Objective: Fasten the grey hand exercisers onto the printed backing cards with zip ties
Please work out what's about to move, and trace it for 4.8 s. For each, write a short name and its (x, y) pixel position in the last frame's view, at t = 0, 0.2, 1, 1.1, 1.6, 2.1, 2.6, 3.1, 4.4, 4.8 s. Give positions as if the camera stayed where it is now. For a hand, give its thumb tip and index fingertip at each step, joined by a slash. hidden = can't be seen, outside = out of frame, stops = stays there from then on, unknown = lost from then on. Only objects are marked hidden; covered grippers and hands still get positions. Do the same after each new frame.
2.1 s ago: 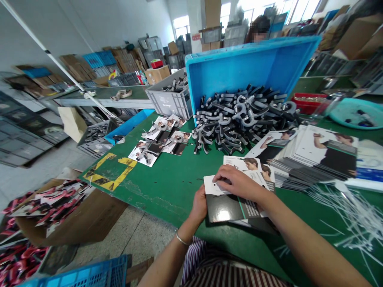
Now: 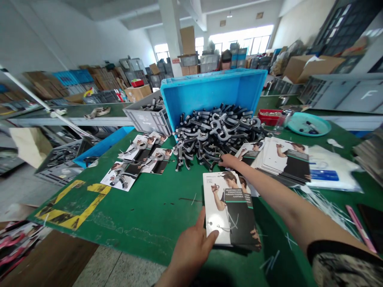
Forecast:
printed backing card: (230, 208) (231, 209) (246, 233) (246, 233) (246, 233) (238, 216) (238, 206) (235, 196) (235, 200) (238, 200)
grey hand exerciser: hidden hidden (202, 193) (226, 192) (234, 215) (229, 194) (229, 190) stops
white zip tie: (233, 218) (235, 219) (241, 231) (241, 231) (241, 231) (236, 201) (231, 187) (229, 181) (230, 183) (223, 186)
white zip tie: (222, 228) (223, 229) (232, 241) (232, 241) (232, 241) hidden hidden hidden hidden hidden
left hand: (217, 232)/(207, 210) (214, 230)/(208, 211) (212, 191)/(209, 175) (209, 189)/(212, 171) (220, 208)/(225, 199) (214, 194)/(221, 182) (225, 178)/(228, 179) (226, 181)/(228, 181) (231, 185)/(231, 188) (215, 194)/(219, 191)
right hand: (218, 163)/(218, 160) (217, 163)/(218, 159) (236, 194)/(229, 205) (247, 189)/(239, 201) (246, 218)/(250, 221) (244, 219)/(244, 211) (231, 194)/(231, 196) (231, 188)/(230, 192) (231, 185)/(228, 181) (238, 192)/(233, 193)

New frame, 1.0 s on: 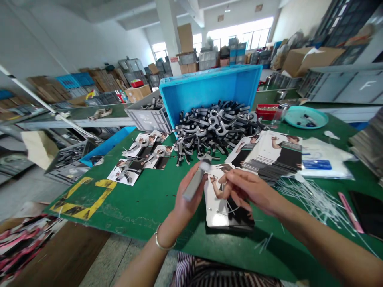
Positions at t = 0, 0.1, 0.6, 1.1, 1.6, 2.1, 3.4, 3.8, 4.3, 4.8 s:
printed backing card: (228, 199) (228, 199) (228, 199) (227, 193) (228, 187) (226, 180) (227, 184) (228, 184) (225, 184) (223, 184)
grey hand exerciser: (197, 179) (218, 176) (227, 198) (224, 181) (224, 178) (223, 178) (225, 178) (222, 178) stops
white zip tie: (230, 207) (230, 207) (230, 207) (228, 185) (224, 174) (222, 168) (223, 169) (215, 171) hidden hidden
white zip tie: (220, 214) (220, 214) (220, 214) hidden hidden hidden hidden hidden (213, 186) (216, 182)
left hand: (207, 178)/(205, 164) (205, 177)/(208, 161) (216, 195)/(221, 186) (211, 183)/(217, 172) (221, 169)/(224, 169) (222, 171)/(224, 171) (226, 174)/(226, 176) (211, 182)/(215, 179) (209, 192)/(208, 193) (216, 187)/(218, 185)
right hand: (227, 177)/(222, 188) (236, 172)/(230, 184) (239, 201)/(243, 204) (238, 203)/(238, 196) (226, 182)/(226, 184) (226, 177)/(226, 180) (226, 175)/(224, 171) (231, 180)/(228, 180) (221, 187)/(216, 187) (223, 188)/(224, 190)

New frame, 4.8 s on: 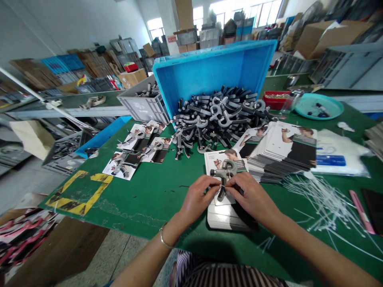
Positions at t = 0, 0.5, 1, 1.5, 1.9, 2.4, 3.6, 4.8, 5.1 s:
printed backing card: (229, 186) (229, 186) (229, 186) (229, 183) (219, 174) (134, 141) stops
printed backing card: hidden hidden hidden hidden hidden (228, 176) (226, 189) (210, 192) (209, 192)
grey hand exerciser: (226, 177) (226, 176) (227, 176) (226, 173) (217, 173) (134, 141) stops
white zip tie: (221, 186) (223, 187) (222, 187) (219, 186) (209, 184) hidden hidden hidden hidden
white zip tie: hidden hidden hidden hidden hidden (297, 191) (259, 163) (204, 178) (202, 180)
left hand: (220, 188)/(221, 185) (221, 188)/(223, 187) (221, 190)/(220, 192) (223, 196)/(219, 182) (204, 187)/(205, 180) (214, 179)/(206, 168) (206, 187)/(205, 182) (199, 191)/(198, 191) (194, 212)/(196, 203)
right hand: (227, 188)/(228, 190) (228, 188)/(228, 190) (224, 190)/(223, 188) (225, 189)/(224, 190) (257, 193)/(253, 192) (304, 192)/(307, 196) (277, 162)/(272, 157) (203, 183)/(203, 184) (204, 184)/(203, 186)

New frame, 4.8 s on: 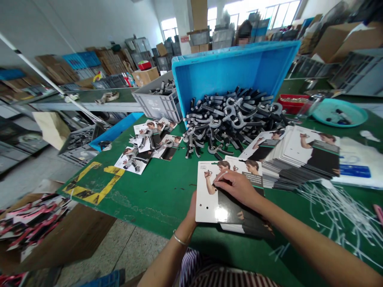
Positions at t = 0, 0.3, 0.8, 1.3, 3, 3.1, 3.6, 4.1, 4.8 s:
printed backing card: (223, 193) (222, 192) (222, 193) (219, 191) (218, 174) (219, 177) (222, 191) (224, 191) (225, 194)
white zip tie: (218, 178) (216, 181) (214, 184) (214, 181) (227, 172) (228, 176) hidden hidden hidden
white zip tie: hidden hidden hidden hidden (325, 197) (323, 197) (234, 166) (208, 174) (211, 177)
left hand: (211, 191)/(210, 191) (205, 211)/(207, 203) (212, 196)/(211, 196) (213, 192)/(211, 187) (203, 176)/(200, 172) (202, 177)/(201, 173) (203, 183)/(206, 179) (202, 176)/(209, 177) (206, 199)/(211, 196)
right hand: (217, 183)/(216, 184) (217, 185)/(217, 187) (217, 187)/(214, 188) (219, 186)/(213, 188) (333, 196)/(331, 198) (333, 194)/(327, 196) (232, 168)/(231, 166) (214, 175)/(211, 175) (214, 176)/(212, 177)

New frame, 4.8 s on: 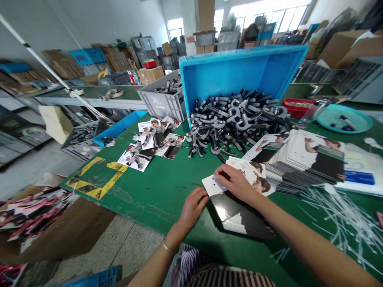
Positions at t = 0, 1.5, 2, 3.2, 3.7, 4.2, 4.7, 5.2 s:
printed backing card: (229, 194) (231, 194) (228, 179) (240, 194) (243, 184) (247, 188) (252, 192) (252, 192)
grey hand exerciser: hidden hidden hidden hidden hidden hidden (262, 125) (276, 174)
white zip tie: hidden hidden (237, 176) (243, 197) (248, 187) (251, 190) (251, 194) hidden
white zip tie: (214, 177) (214, 181) (221, 190) (240, 212) (252, 199) (256, 204) (256, 207) hidden
printed backing card: (265, 148) (265, 148) (268, 148) (296, 156) (279, 158) stops
stack of printed backing cards: (308, 159) (308, 159) (308, 159) (330, 151) (327, 157) stops
left hand: (209, 198)/(214, 195) (203, 179)/(205, 175) (212, 187)/(208, 182) (227, 204)/(223, 199) (233, 194)/(227, 195) (237, 199)/(227, 184) (219, 172)/(219, 167) (258, 173)/(257, 159)
right hand: (218, 176)/(216, 176) (216, 181)/(215, 183) (252, 153)/(248, 154) (278, 174)/(272, 172) unknown

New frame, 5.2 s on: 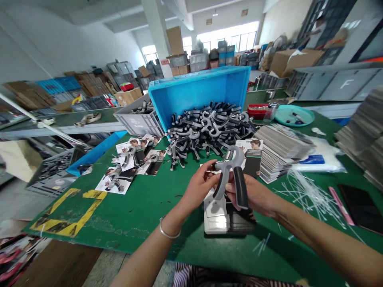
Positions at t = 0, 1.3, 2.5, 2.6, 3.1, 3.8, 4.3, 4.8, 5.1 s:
printed backing card: (227, 194) (225, 194) (226, 195) (226, 195) (226, 194) (223, 188) (220, 189) (215, 193) (222, 181)
grey hand exerciser: (231, 172) (223, 187) (225, 188) (225, 188) (224, 187) (222, 181) (215, 188) (210, 191) (219, 179)
white zip tie: hidden (222, 180) (224, 178) (224, 178) (225, 177) hidden hidden hidden (211, 177)
white zip tie: hidden hidden hidden hidden hidden hidden (212, 203) (202, 200) hidden
left hand: (218, 174)/(218, 162) (222, 176)/(225, 176) (223, 180)/(224, 180) (223, 181)/(224, 180) (227, 179)/(228, 181) (227, 205)/(224, 195) (207, 204)/(209, 199) (197, 201)/(197, 200) (211, 189)/(210, 192)
right hand: (224, 187)/(223, 187) (223, 189)/(224, 190) (225, 188)/(226, 191) (225, 188)/(226, 191) (228, 182)/(225, 174) (227, 183)/(226, 183) (216, 206)/(216, 210) (214, 198)/(211, 199) (220, 180)/(221, 180)

